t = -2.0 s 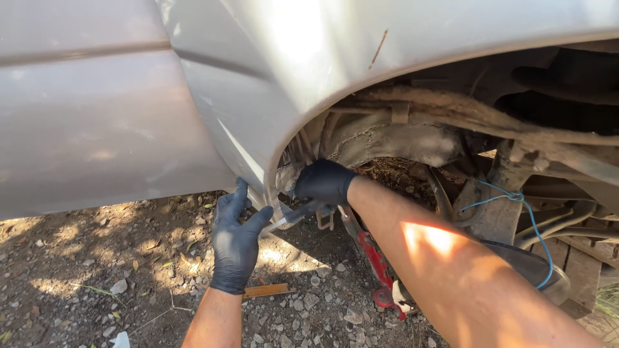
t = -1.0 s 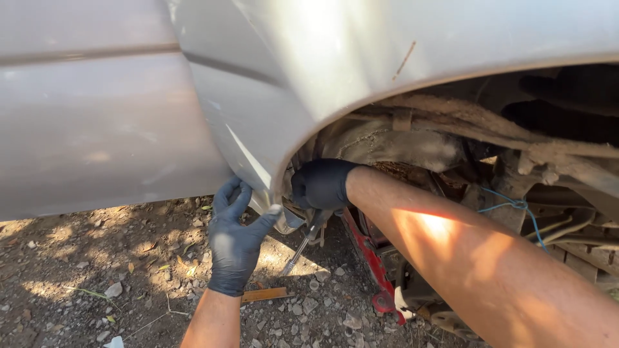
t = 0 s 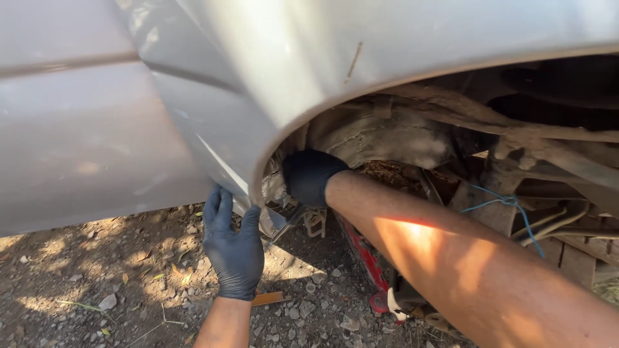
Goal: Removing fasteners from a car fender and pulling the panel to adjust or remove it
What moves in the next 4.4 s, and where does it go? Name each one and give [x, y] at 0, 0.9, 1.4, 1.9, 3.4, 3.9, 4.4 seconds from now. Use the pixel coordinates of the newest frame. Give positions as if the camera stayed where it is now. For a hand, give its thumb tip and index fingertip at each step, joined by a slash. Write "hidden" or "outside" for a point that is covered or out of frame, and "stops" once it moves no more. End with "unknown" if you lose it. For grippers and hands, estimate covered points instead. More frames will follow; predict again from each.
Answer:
ratchet wrench with teal and red handle: [287, 226] [284, 229] [294, 230] [327, 324] hidden hidden hidden
silver car fender panel: [280, 68] [292, 62] [292, 59] [301, 56] [287, 67] stops
right hand: [297, 180]/[292, 175] [289, 189]/[289, 182] [288, 187]/[290, 190] [318, 223]/[294, 227] [273, 178]/[266, 171] [273, 177]/[268, 162] [275, 183]/[270, 167]

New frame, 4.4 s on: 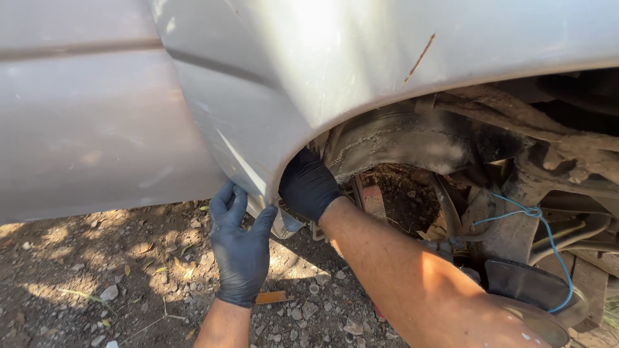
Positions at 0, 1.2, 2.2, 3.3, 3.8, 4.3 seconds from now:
silver car fender panel: [309, 64] [311, 65] [324, 100] stops
left hand: [273, 209]/[244, 181] [274, 207]/[245, 179] [221, 265]/[213, 262] [300, 260]/[287, 251] [293, 282]/[291, 275] [306, 333]/[297, 290]
right hand: [285, 183]/[281, 166] [288, 188]/[290, 178] [351, 304]/[322, 292] unknown

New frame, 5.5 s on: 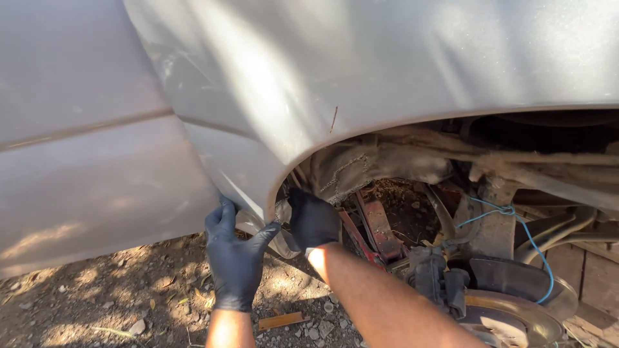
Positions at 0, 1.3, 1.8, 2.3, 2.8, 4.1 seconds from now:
silver car fender panel: [319, 77] [326, 80] [334, 61] [316, 87] [326, 85] [329, 79]
left hand: [277, 224]/[237, 198] [282, 226]/[228, 194] [281, 227]/[232, 197] [275, 227]/[224, 195] [278, 229]/[230, 196] [279, 228]/[229, 199]
right hand: [296, 211]/[287, 197] [291, 211]/[283, 208] [297, 212]/[297, 211] [289, 214]/[287, 209] [287, 212]/[279, 208] [274, 225]/[267, 220]

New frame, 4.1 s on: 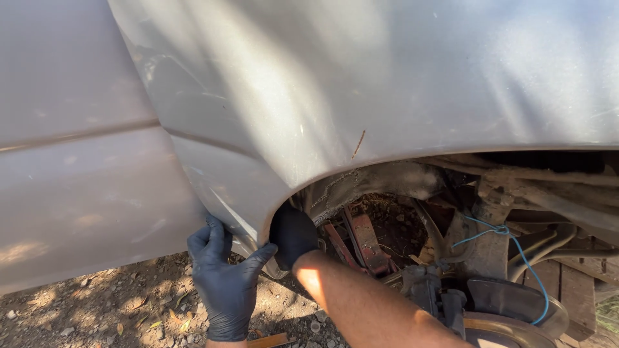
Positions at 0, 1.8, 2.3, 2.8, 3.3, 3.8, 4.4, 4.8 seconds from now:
ratchet wrench with teal and red handle: hidden outside outside [331, 337] [326, 274] [367, 250] [319, 268] [302, 250]
silver car fender panel: [329, 92] [260, 185] [298, 128] [319, 112] [316, 107] [313, 108] stops
left hand: [273, 246]/[219, 214] [277, 233]/[217, 207] [279, 236]/[219, 205] [282, 240]/[234, 211] [281, 243]/[228, 213] [280, 244]/[234, 215] [278, 244]/[227, 212] [277, 246]/[227, 214]
right hand: [265, 242]/[257, 236] outside unknown

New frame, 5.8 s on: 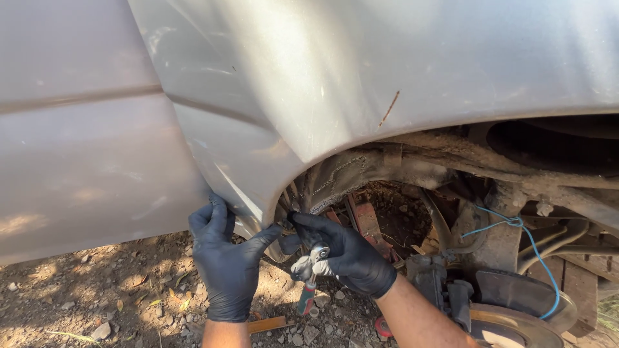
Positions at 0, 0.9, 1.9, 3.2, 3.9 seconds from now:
ratchet wrench with teal and red handle: [312, 271] [325, 248] [309, 285] [317, 237] [335, 237]
silver car fender panel: [319, 82] [328, 81] [324, 74] [325, 79] [328, 72]
right hand: [316, 268]/[294, 216] [330, 238]/[305, 218] [309, 227]/[302, 214] [313, 224]/[305, 224] [345, 224]/[357, 215]

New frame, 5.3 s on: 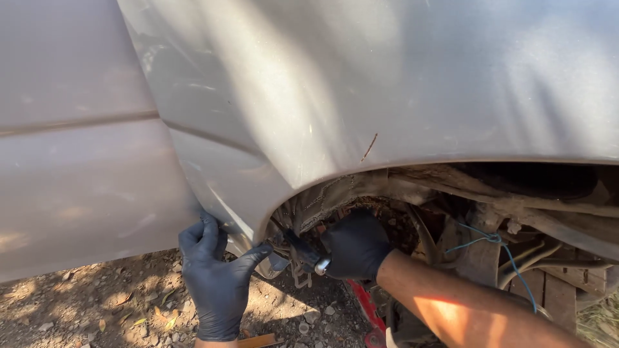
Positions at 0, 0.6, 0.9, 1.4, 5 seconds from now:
left hand: [269, 246]/[220, 212] [271, 248]/[228, 213] [271, 246]/[228, 214] stops
right hand: [312, 254]/[335, 256] [306, 276]/[305, 284] [321, 244]/[341, 249] [295, 270]/[290, 250] [301, 259]/[299, 243]

